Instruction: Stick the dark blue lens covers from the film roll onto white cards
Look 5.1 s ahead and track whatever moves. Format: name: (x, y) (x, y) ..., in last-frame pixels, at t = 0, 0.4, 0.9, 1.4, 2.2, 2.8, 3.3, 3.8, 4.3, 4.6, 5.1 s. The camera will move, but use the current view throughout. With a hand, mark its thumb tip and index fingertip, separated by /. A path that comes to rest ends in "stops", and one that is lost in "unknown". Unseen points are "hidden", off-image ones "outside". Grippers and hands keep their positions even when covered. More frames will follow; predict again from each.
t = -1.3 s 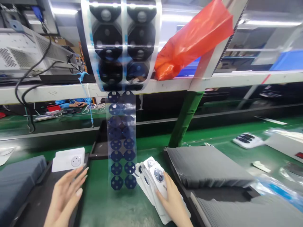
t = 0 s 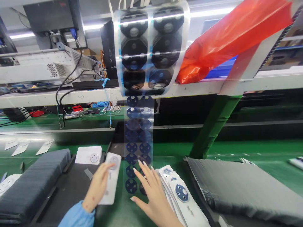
white card: (110, 178) (127, 200) (131, 200) (130, 195) (111, 195) (135, 205) stops
dark blue round lens cover: (131, 186) (132, 182) (131, 183) (132, 189) (137, 190) (136, 187) stops
clear film strip of lens covers: (140, 145) (139, 139) (140, 139) (140, 130) stops
left hand: (109, 169)/(114, 165) (129, 186)/(132, 184) (130, 185)/(135, 184) (129, 187)/(131, 176) (111, 174)/(107, 161) (132, 187)/(131, 178) stops
right hand: (136, 193)/(134, 171) (134, 185)/(131, 171) (140, 186)/(133, 179) (138, 189)/(132, 191) (138, 186)/(140, 186) (137, 183)/(140, 185) (138, 182)/(140, 184) (139, 183)/(142, 184) (138, 183)/(141, 185) stops

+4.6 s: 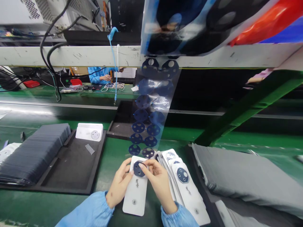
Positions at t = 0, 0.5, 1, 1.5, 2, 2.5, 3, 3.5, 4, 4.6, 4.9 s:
left hand: (137, 169)/(135, 159) (137, 170)/(135, 160) (137, 168)/(134, 159) (137, 169)/(135, 159) (137, 169)/(135, 159) (137, 169)/(135, 159) (137, 169)/(135, 159) (137, 169)/(135, 160) (137, 169)/(131, 162) (141, 176)/(135, 168) (142, 176)/(135, 166)
right hand: (141, 164)/(143, 165) (139, 165)/(142, 166) (141, 165)/(143, 165) (141, 164)/(143, 165) (142, 164)/(144, 165) (141, 164)/(143, 165) (141, 165)/(143, 165) (140, 165)/(142, 165) (138, 168)/(143, 158) (138, 169)/(140, 168) (141, 165)/(141, 167)

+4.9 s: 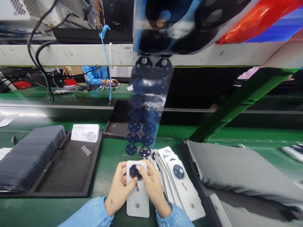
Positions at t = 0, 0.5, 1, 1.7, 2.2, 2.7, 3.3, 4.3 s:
dark blue round lens cover: (136, 172) (133, 167) (134, 168) (135, 168) (134, 168) (136, 172) (136, 173) (138, 175)
left hand: (138, 175)/(132, 166) (135, 170)/(128, 161) (133, 170)/(129, 162) (134, 171)/(130, 162) (133, 170)/(130, 161) (133, 174)/(133, 164) (133, 173)/(132, 163) (137, 175)/(134, 167)
right hand: (138, 165)/(138, 166) (137, 170)/(133, 154) (133, 171)/(133, 160) (137, 165)/(134, 155) (138, 166)/(134, 161) (140, 165)/(138, 165) (141, 169)/(139, 168) (137, 166)/(138, 166)

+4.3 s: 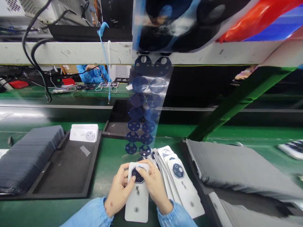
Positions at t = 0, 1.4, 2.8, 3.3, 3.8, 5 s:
white card: (137, 192) (143, 187) hidden (183, 186) stops
white card: (83, 135) (83, 135) (82, 135) (111, 177) (122, 178) (133, 184)
dark blue round lens cover: (138, 175) (140, 174) hidden (179, 172) stops
dark blue round lens cover: hidden (143, 165) (143, 165) (140, 166) (140, 160) (133, 169)
clear film strip of lens covers: (145, 107) (145, 107) (145, 107) (142, 118) (142, 117) (146, 107)
left hand: (137, 175)/(134, 167) (138, 182)/(134, 170) (85, 130)/(82, 129) (110, 149)/(116, 147) (121, 154)/(126, 159) (126, 165)/(132, 161)
right hand: (137, 166)/(138, 166) (137, 191)/(149, 171) unknown

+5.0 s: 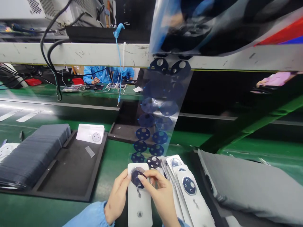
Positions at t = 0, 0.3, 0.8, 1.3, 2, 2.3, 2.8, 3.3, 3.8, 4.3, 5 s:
white card: (140, 195) (140, 196) (140, 197) (141, 197) (140, 198) (137, 195) (139, 198) (138, 199) (139, 197) (139, 194) (135, 200)
dark blue round lens cover: (138, 177) (139, 179) (139, 179) (140, 178) (139, 178) (141, 183) (139, 178) (139, 178) (139, 178) (139, 176) (137, 179)
left hand: (133, 174)/(138, 169) (133, 174)/(139, 169) (134, 175)/(140, 169) (134, 174)/(140, 169) (134, 174)/(139, 168) (130, 169)/(136, 165) (133, 173)/(139, 169) (134, 174)/(140, 169) (134, 173)/(141, 168) (138, 178)/(140, 168) (147, 191)/(137, 179)
right hand: (141, 176)/(144, 178) (140, 176)/(143, 178) (141, 175)/(144, 179) (141, 175)/(144, 178) (141, 176)/(144, 180) (144, 180)/(147, 183) (141, 176)/(144, 179) (141, 176)/(144, 179) (141, 175)/(143, 179) (140, 178)/(144, 173) (136, 177)/(137, 179)

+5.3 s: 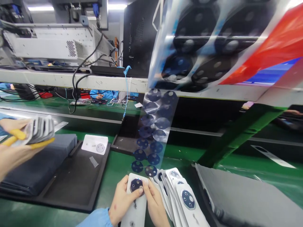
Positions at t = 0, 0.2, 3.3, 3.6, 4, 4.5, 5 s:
white card: (135, 203) (136, 204) hidden (187, 199) stops
white card: hidden hidden (87, 160) (106, 178) (135, 193) (140, 196) (137, 196)
dark blue round lens cover: (151, 171) (151, 171) (151, 171) (151, 171) (151, 171) (141, 173) (143, 176)
left hand: (145, 189)/(139, 183) (141, 184)/(139, 183) (94, 154)/(94, 151) (110, 155)/(112, 152) (133, 168)/(142, 171) (136, 176)/(138, 169) (137, 177)/(140, 174)

